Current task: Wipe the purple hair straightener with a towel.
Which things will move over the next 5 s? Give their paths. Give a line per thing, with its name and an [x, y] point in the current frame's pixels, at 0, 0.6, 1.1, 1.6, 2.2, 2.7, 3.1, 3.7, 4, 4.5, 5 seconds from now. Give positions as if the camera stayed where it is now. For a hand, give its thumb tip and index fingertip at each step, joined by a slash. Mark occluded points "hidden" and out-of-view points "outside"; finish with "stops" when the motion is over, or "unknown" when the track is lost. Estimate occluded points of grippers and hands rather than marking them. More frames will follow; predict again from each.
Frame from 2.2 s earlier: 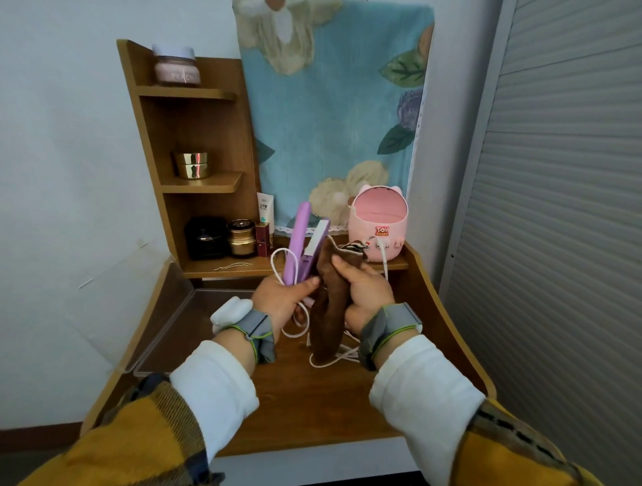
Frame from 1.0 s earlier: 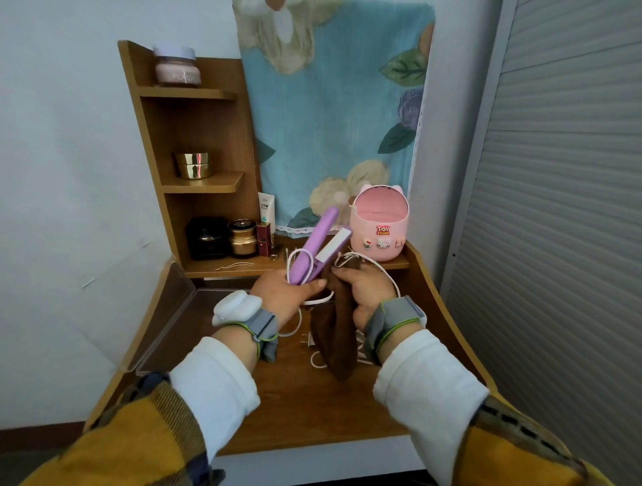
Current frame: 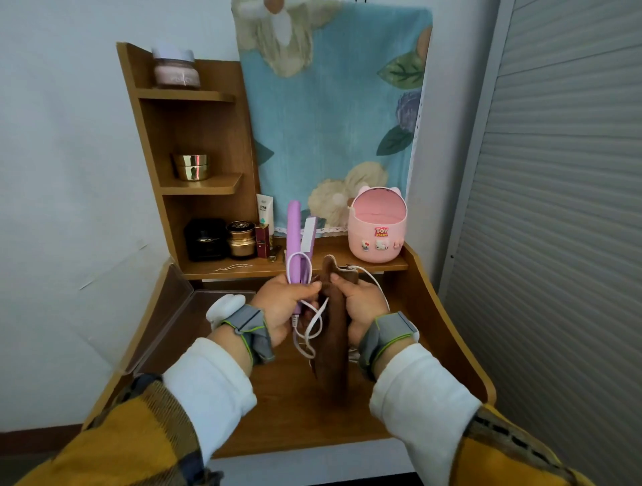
purple hair straightener: [299, 256] [297, 249] [276, 245] [314, 252] [290, 237] [317, 249] [320, 250] [309, 248] [282, 236] [275, 241] [302, 257]
brown towel: [333, 323] [326, 319] [352, 300] [335, 319] [342, 311] [345, 313] [332, 321] [339, 327] [329, 331] [341, 317] [340, 324]
left hand: [321, 289]/[317, 287] [311, 281]/[306, 280] [287, 273]/[282, 271] [325, 286]/[318, 264] [307, 267]/[291, 254] [320, 283]/[313, 266] [326, 278]/[313, 261] [320, 281]/[312, 266] [309, 268]/[299, 260] [313, 276]/[305, 273] [333, 295]/[327, 281]
right hand: [324, 278]/[320, 277] [329, 270]/[323, 273] [356, 254]/[352, 252] [324, 270]/[320, 267] [351, 261]/[350, 266] [333, 269]/[333, 266] [338, 269]/[335, 272] [331, 271]/[327, 270] [316, 292]/[314, 280] [352, 264]/[342, 267] [324, 273]/[324, 281]

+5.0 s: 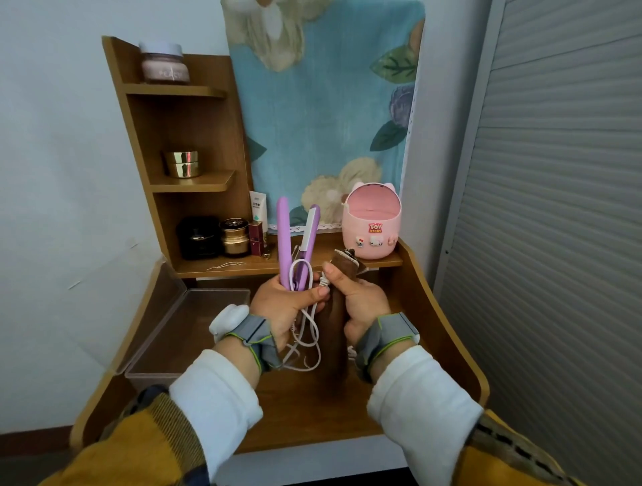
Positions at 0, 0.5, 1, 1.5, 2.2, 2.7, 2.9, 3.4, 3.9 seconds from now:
purple hair straightener: [295, 253] [289, 250] [285, 248] [277, 243] [278, 249] [254, 226] [251, 210] [289, 263] [302, 267]
brown towel: [334, 321] [330, 317] [331, 323] [329, 302] [342, 304] [371, 288] [391, 278] [335, 316] [365, 317]
left hand: [327, 291]/[321, 278] [321, 287]/[318, 276] [325, 271]/[321, 269] [322, 276]/[316, 269] [325, 279]/[313, 272] [305, 241]/[296, 238] [304, 220]/[295, 217] [325, 303]/[325, 283] [332, 309]/[324, 296]
right hand: [318, 269]/[317, 278] [311, 266]/[308, 275] [317, 278]/[322, 269] [328, 260]/[325, 251] [323, 265]/[333, 251] [372, 240]/[382, 234] [388, 254]/[394, 247] [314, 289]/[315, 273] [359, 258]/[364, 256]

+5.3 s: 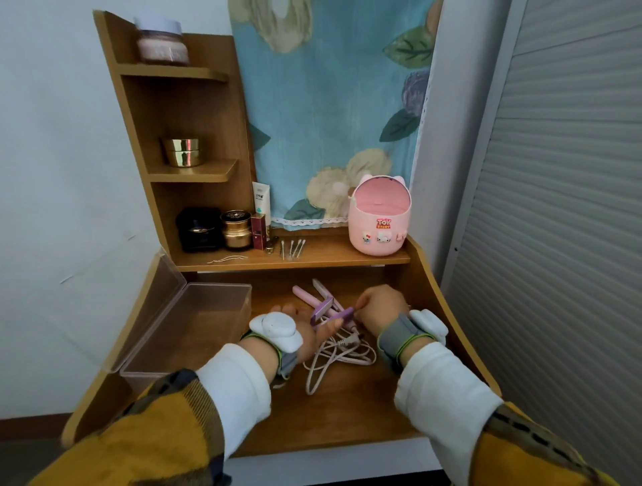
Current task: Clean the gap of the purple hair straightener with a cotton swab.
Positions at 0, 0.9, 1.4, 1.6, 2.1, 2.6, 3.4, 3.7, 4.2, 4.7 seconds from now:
purple hair straightener: [323, 318] [315, 326] [315, 326] [315, 326] [315, 326] [315, 326] [315, 326] [317, 324] [315, 263] [321, 265]
cotton swab: [297, 248] [298, 245] [329, 241] [320, 248] [332, 248] [319, 244] [348, 265] [354, 287] [358, 262] [361, 247]
left hand: [337, 319]/[309, 313] [303, 256]/[306, 250] [329, 262]/[323, 259] [319, 233]/[315, 233] [333, 255]/[330, 254] [324, 238]/[320, 236] [326, 259]/[322, 269] [324, 315]/[306, 325] [318, 288]/[306, 266] [316, 293]/[313, 263]
right hand: [360, 310]/[359, 310] [323, 264]/[318, 268] [324, 259]/[321, 259] [321, 264]/[320, 262] [330, 272]/[327, 267] [322, 279]/[319, 273] [346, 277]/[345, 276] [355, 299]/[351, 292] [363, 262]/[358, 266] [365, 241]/[363, 240]

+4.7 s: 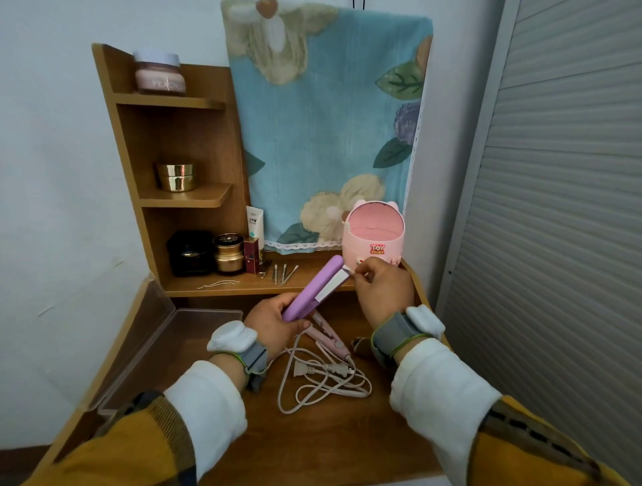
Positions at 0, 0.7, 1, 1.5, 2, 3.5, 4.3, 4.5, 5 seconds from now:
purple hair straightener: [314, 292] [315, 287] [315, 285] [318, 283] [309, 288] [305, 285] [297, 287] [301, 285] [301, 293]
cotton swab: [354, 274] [354, 269] [341, 290] [331, 298] [325, 299] [311, 305] [297, 321] [301, 315] [337, 281]
left hand: [308, 321]/[306, 289] [311, 317]/[310, 289] [315, 317]/[312, 288] [310, 327]/[319, 296] [296, 290]/[306, 300] [290, 281]/[305, 287] [282, 281]/[303, 292] [286, 279]/[303, 292] [300, 298]/[298, 292]
right hand: [358, 267]/[356, 266] [359, 266]/[355, 265] [341, 288]/[336, 285] [334, 296]/[328, 297] [326, 300]/[322, 303] [314, 299]/[310, 298] [298, 313]/[295, 315] [306, 304]/[301, 308] [342, 279]/[338, 278]

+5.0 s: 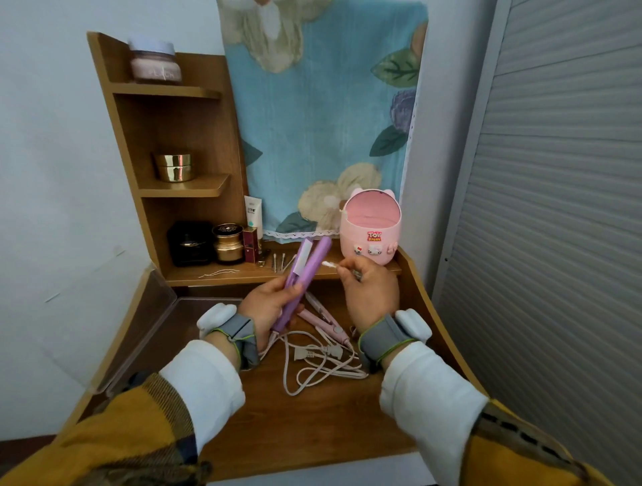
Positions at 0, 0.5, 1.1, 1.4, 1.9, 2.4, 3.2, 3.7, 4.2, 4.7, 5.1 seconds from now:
purple hair straightener: [301, 280] [314, 284] [316, 282] [318, 283] [317, 308] [317, 333] [313, 333] [313, 333] [311, 333] [309, 333] [308, 327]
cotton swab: [336, 267] [355, 278] [349, 279] [348, 281] [331, 320] [341, 335] [327, 344] [319, 348] [321, 337] [318, 343] [306, 357]
left hand: [300, 284]/[298, 279] [311, 310]/[301, 274] [316, 308]/[307, 279] [317, 308]/[311, 285] [317, 335]/[311, 309] [315, 360]/[308, 334] [302, 377]/[302, 334] [302, 378]/[302, 335] [303, 376]/[302, 334] [303, 375]/[302, 334] [303, 368]/[302, 333]
right hand: [341, 264]/[337, 264] [360, 272]/[357, 273] [352, 275]/[348, 277] [351, 277]/[349, 280] [332, 315]/[329, 316] [345, 332]/[344, 337] [328, 342]/[325, 343] [320, 342]/[316, 338] [321, 338]/[317, 327] [317, 340]/[314, 341] [309, 348]/[307, 349]

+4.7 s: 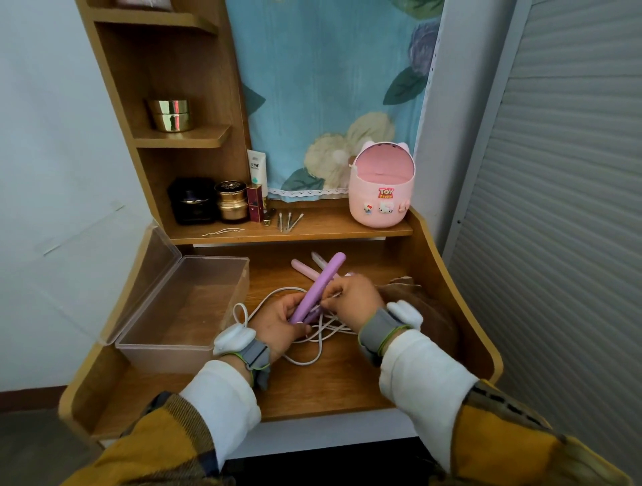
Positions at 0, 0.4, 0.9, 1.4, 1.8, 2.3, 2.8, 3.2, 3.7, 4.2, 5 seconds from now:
purple hair straightener: [316, 292] [315, 286] [315, 288] [317, 289] [320, 293] [322, 290] [325, 294] [322, 291] [317, 271] [312, 254] [309, 244]
cotton swab: [325, 302] [313, 315] [306, 319] [318, 310] [332, 302] [333, 303] [358, 288] [360, 286] [331, 269] [315, 287] [344, 252]
left hand: [310, 332]/[308, 293] [310, 325]/[308, 292] [309, 325]/[311, 292] [309, 327]/[308, 291] [311, 329]/[311, 292] [319, 316]/[315, 294] [318, 318]/[315, 292] [318, 315]/[315, 291] [292, 264]/[315, 273] [280, 244]/[312, 250] [311, 255]/[316, 255]
right hand: [324, 298]/[321, 300] [316, 305]/[313, 307] [307, 307]/[311, 308] [319, 302]/[317, 303] [331, 293]/[331, 295] [336, 296]/[335, 299] [366, 277]/[365, 283] [364, 282]/[363, 289] [334, 271]/[333, 275] [314, 285]/[312, 287] [348, 252]/[345, 257]

